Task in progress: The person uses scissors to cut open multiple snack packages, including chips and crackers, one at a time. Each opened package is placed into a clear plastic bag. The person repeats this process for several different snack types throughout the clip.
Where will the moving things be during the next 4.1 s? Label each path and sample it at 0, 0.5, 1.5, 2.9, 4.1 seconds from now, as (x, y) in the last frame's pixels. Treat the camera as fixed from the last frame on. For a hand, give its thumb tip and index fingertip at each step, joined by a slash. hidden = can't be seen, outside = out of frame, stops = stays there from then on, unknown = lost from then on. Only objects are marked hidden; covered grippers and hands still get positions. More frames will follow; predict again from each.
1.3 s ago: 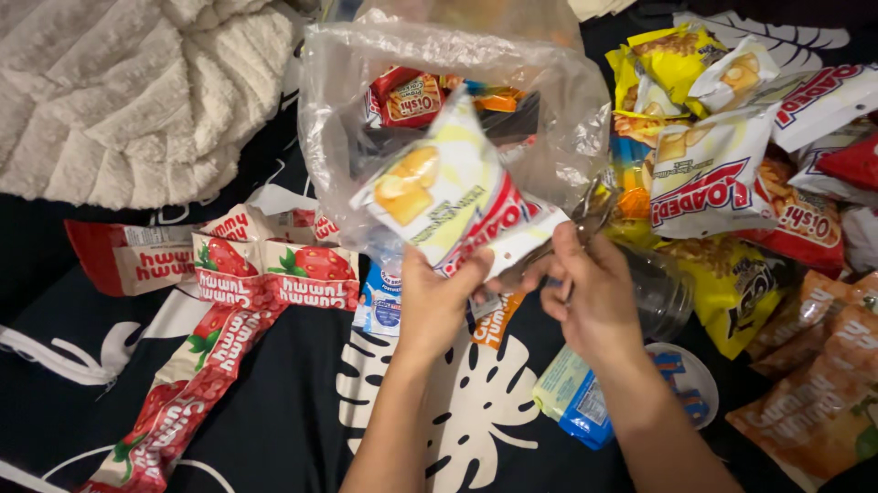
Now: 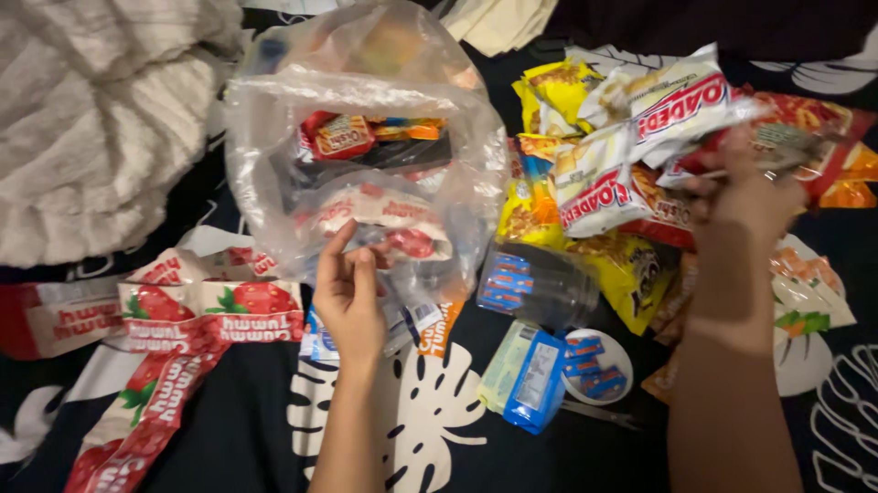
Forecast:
white Loaded snack packet: (679, 110) (570, 111) stops
red Oishi prawn crackers packet: (339, 134) (339, 134) (339, 130) (393, 241) (413, 204)
metal scissors-like hand tool: (771, 157) (386, 169) (374, 150) (497, 256) (518, 252)
left hand: (365, 254)/(352, 228) (322, 257)/(305, 237) (340, 258)/(340, 242) (396, 265)/(392, 242) (419, 275)/(413, 248)
right hand: (741, 128)/(737, 146) (394, 189)/(404, 175) (392, 124)/(381, 122) (463, 282)/(467, 269) (492, 253)/(495, 245)

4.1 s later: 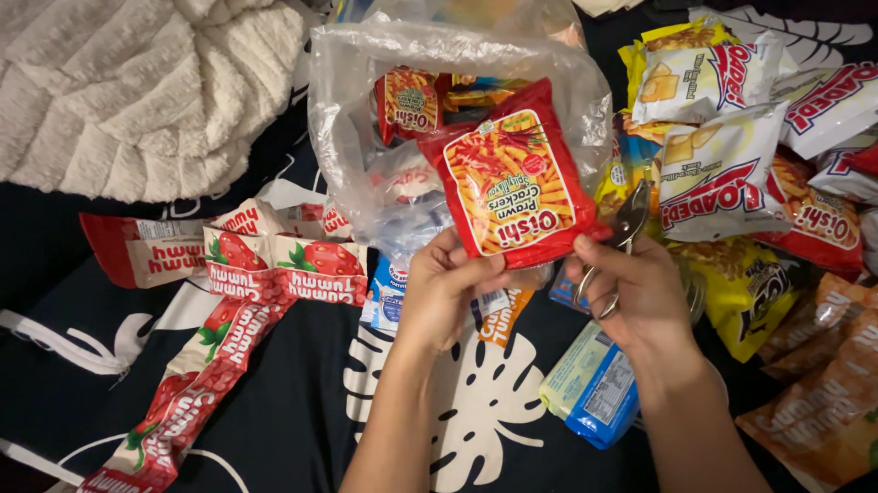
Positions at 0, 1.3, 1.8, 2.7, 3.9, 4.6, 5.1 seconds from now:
red Oishi prawn crackers packet: (509, 178) (471, 170) (445, 158) (448, 155) (468, 159) (464, 152) (500, 165)
metal scissors-like hand tool: (617, 244) (607, 234) (545, 271) (523, 266) (525, 272) (526, 272) (612, 234)
left hand: (500, 256)/(494, 226) (493, 243)/(474, 216) (474, 233)/(447, 205) (484, 238)/(444, 195) (491, 243)/(452, 194) (489, 236)/(452, 195) (502, 245)/(484, 203)
right hand: (585, 241)/(590, 233) (571, 247)/(568, 236) (527, 285)/(536, 273) (509, 289)/(530, 256) (515, 299)/(524, 275) (516, 308)/(503, 281) (585, 226)/(575, 233)

